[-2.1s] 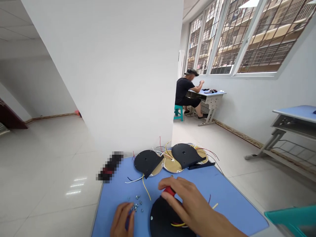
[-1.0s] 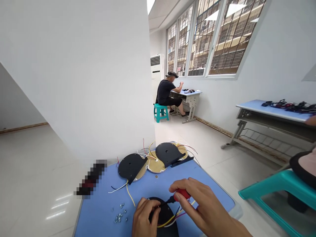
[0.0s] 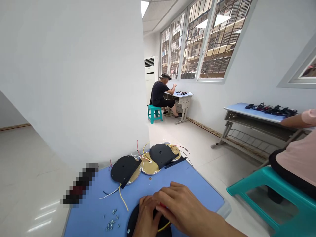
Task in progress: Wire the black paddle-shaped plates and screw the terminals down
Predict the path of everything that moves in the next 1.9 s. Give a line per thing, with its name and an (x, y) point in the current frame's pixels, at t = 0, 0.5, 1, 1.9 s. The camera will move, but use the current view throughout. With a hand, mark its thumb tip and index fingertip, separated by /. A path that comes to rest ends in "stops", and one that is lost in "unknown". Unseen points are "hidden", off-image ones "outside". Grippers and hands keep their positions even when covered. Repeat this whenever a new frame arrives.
left hand: (159, 207)/(165, 204) (161, 213)/(165, 205) stops
right hand: (157, 202)/(159, 208) (160, 201)/(157, 203) (158, 203)/(158, 204) (158, 200)/(157, 201)

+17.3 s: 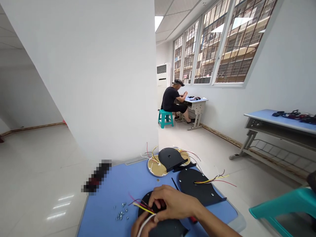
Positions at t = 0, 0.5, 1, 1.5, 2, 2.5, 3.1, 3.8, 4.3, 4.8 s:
red-handled screwdriver: (188, 208) (188, 208) (188, 208) (188, 208) (188, 208) (188, 208) (188, 208) (188, 208) (180, 197) (178, 197)
right hand: (153, 220)/(149, 211) (149, 205)/(154, 211) (156, 216)/(151, 206) (157, 215)/(154, 216) (156, 208)/(155, 212) (157, 219)/(156, 214) (151, 209)/(156, 213) (161, 218)/(157, 207) (187, 208)/(180, 200) (188, 210)/(185, 207)

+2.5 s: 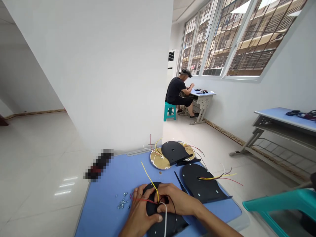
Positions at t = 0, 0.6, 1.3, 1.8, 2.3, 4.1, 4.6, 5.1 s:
red-handled screwdriver: (183, 188) (183, 188) (183, 188) (189, 197) (188, 198) hidden (205, 219) (211, 210)
left hand: (156, 219)/(156, 191) (160, 223)/(155, 187) (158, 220)/(155, 187) (149, 219)/(147, 191) unknown
right hand: (158, 210)/(157, 206) (153, 201)/(157, 205) (163, 211)/(159, 199) (190, 202)/(182, 194) (191, 205)/(188, 201) unknown

